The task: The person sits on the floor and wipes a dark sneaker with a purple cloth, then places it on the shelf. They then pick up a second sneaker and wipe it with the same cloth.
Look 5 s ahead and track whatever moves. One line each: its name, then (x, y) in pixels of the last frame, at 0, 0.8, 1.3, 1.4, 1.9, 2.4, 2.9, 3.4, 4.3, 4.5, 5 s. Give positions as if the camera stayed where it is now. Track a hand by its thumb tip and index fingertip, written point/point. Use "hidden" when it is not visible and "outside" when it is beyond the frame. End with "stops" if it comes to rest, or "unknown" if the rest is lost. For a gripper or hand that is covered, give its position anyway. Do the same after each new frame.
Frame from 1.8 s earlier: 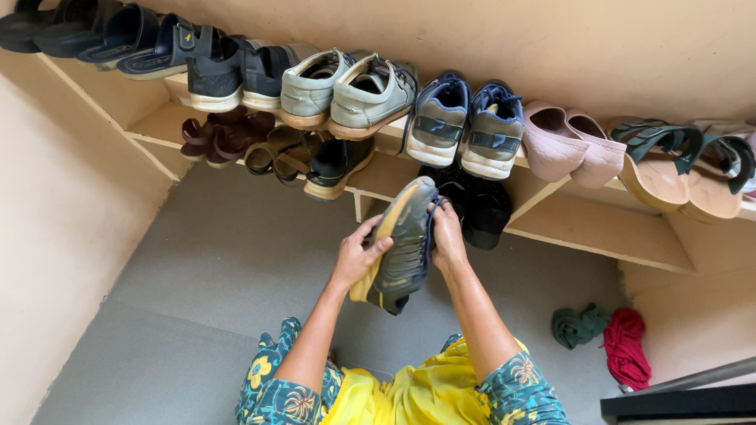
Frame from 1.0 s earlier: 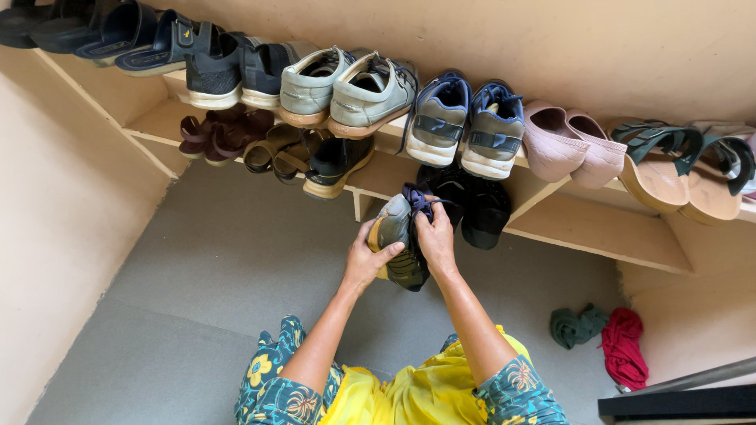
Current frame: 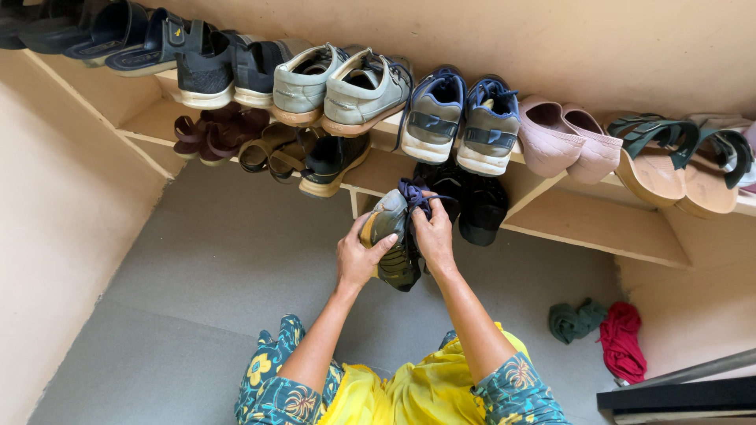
left hand: (396, 237)/(374, 214) (395, 238)/(376, 215) (396, 237)/(377, 214) (396, 237)/(377, 214) (394, 240)/(379, 215) (388, 234)/(374, 212) (376, 230)/(365, 204) (369, 226)/(357, 202) (371, 224)/(360, 202) (372, 223)/(361, 204) (372, 223)/(362, 208)

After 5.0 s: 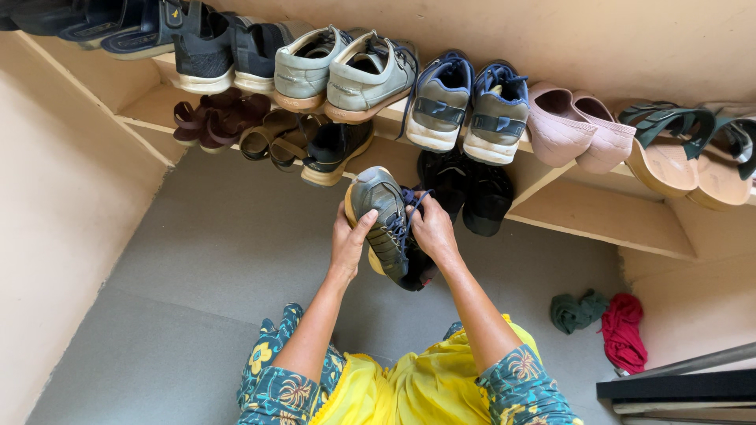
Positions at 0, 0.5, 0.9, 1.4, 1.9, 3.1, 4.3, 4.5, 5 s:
left hand: (374, 212)/(364, 197) (376, 211)/(365, 197) (373, 212)/(363, 197) (366, 211)/(358, 190) (354, 207)/(349, 192) stops

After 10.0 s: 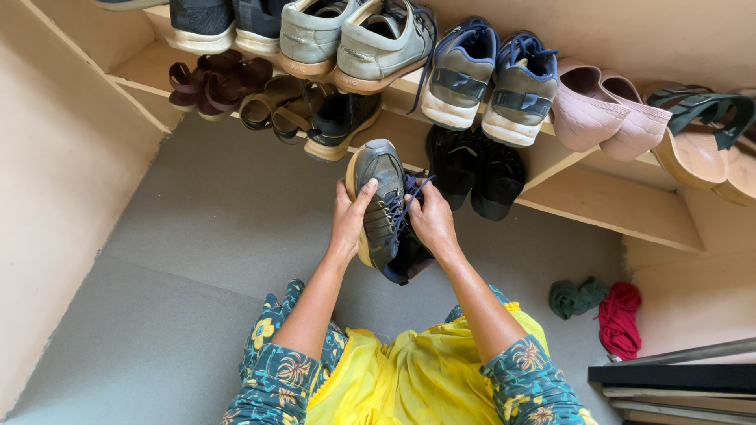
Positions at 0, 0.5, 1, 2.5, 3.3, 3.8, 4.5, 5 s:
dark sneaker with tan sole: (384, 210) (384, 209) (385, 210) (387, 209) (388, 210) (401, 230) (401, 230) (389, 208)
purple cloth: (413, 185) (414, 185) (414, 185) (415, 189) (419, 186) (439, 175) (435, 170) (419, 180)
left hand: (372, 181)/(363, 175) (373, 181)/(365, 175) (373, 181)/(364, 176) (381, 183)/(367, 175) (379, 182)/(371, 173) (401, 197)/(393, 186) (404, 200)/(392, 188) (368, 180)/(362, 170)
right hand: (408, 195)/(416, 182) (408, 195)/(417, 181) (409, 196)/(417, 183) (410, 198)/(418, 185) (414, 192)/(424, 179) (436, 177)/(439, 169) (433, 177)/(437, 166) (417, 187)/(419, 174)

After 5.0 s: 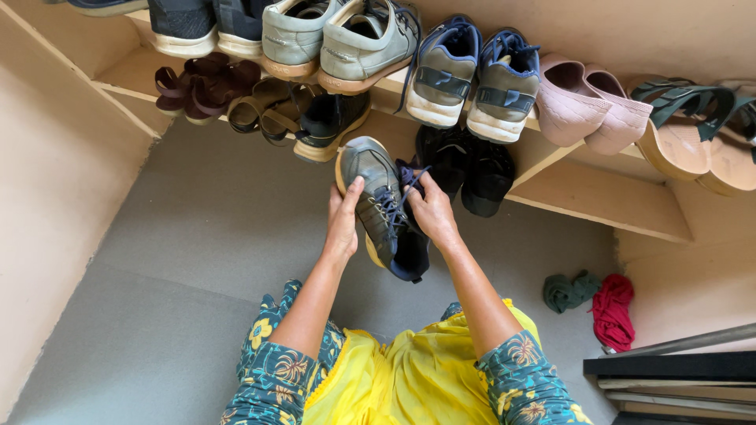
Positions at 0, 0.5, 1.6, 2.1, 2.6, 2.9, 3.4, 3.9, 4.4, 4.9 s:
dark sneaker with tan sole: (380, 208) (373, 207) (372, 203) (372, 199) (353, 191) (336, 188) (322, 187) stops
purple cloth: (410, 178) (403, 188) (402, 187) (398, 175) (406, 206) (394, 253) (393, 230) stops
left hand: (358, 180)/(353, 171) (345, 176)/(344, 171) (342, 180)/(362, 173) (337, 181)/(369, 178) (302, 176)/(337, 167) (286, 177)/(319, 163) (272, 179)/(299, 164) (271, 180)/(293, 164) (273, 177)/(297, 167) (275, 176)/(301, 163)
right hand: (408, 186)/(409, 173) (391, 196)/(402, 182) (401, 211)/(400, 179) (414, 177)/(399, 175) (405, 187)/(391, 183) (401, 192)/(386, 184) (398, 194)/(383, 185) (396, 195)/(387, 186) (398, 196)/(388, 189) (400, 197)/(391, 191)

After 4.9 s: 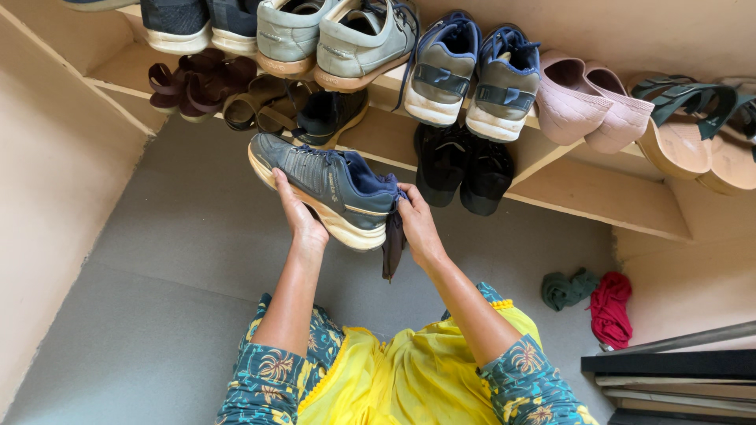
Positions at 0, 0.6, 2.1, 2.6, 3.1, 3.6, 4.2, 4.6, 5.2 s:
dark sneaker with tan sole: (323, 190) (322, 188) (318, 185) (319, 186) (322, 185) (312, 178) (308, 180) (319, 176) (359, 191)
purple cloth: (393, 231) (392, 229) (392, 217) (395, 217) (397, 216) (392, 219) (398, 198) (378, 181) (391, 176)
left hand: (272, 174)/(298, 161) (271, 177)/(296, 165) (267, 173)/(288, 164) (268, 171)/(292, 161) (274, 172)/(298, 163) (272, 174)/(280, 164) (268, 175)/(275, 171) (293, 167)/(282, 170) (366, 179)/(336, 164)
right hand: (398, 196)/(389, 190) (398, 197)/(389, 187) (392, 201)/(395, 189) (392, 202)/(394, 192) (395, 201)/(396, 191) (390, 206)/(396, 193) (379, 214)/(391, 197) (376, 222)/(368, 203) (388, 199)/(387, 178)

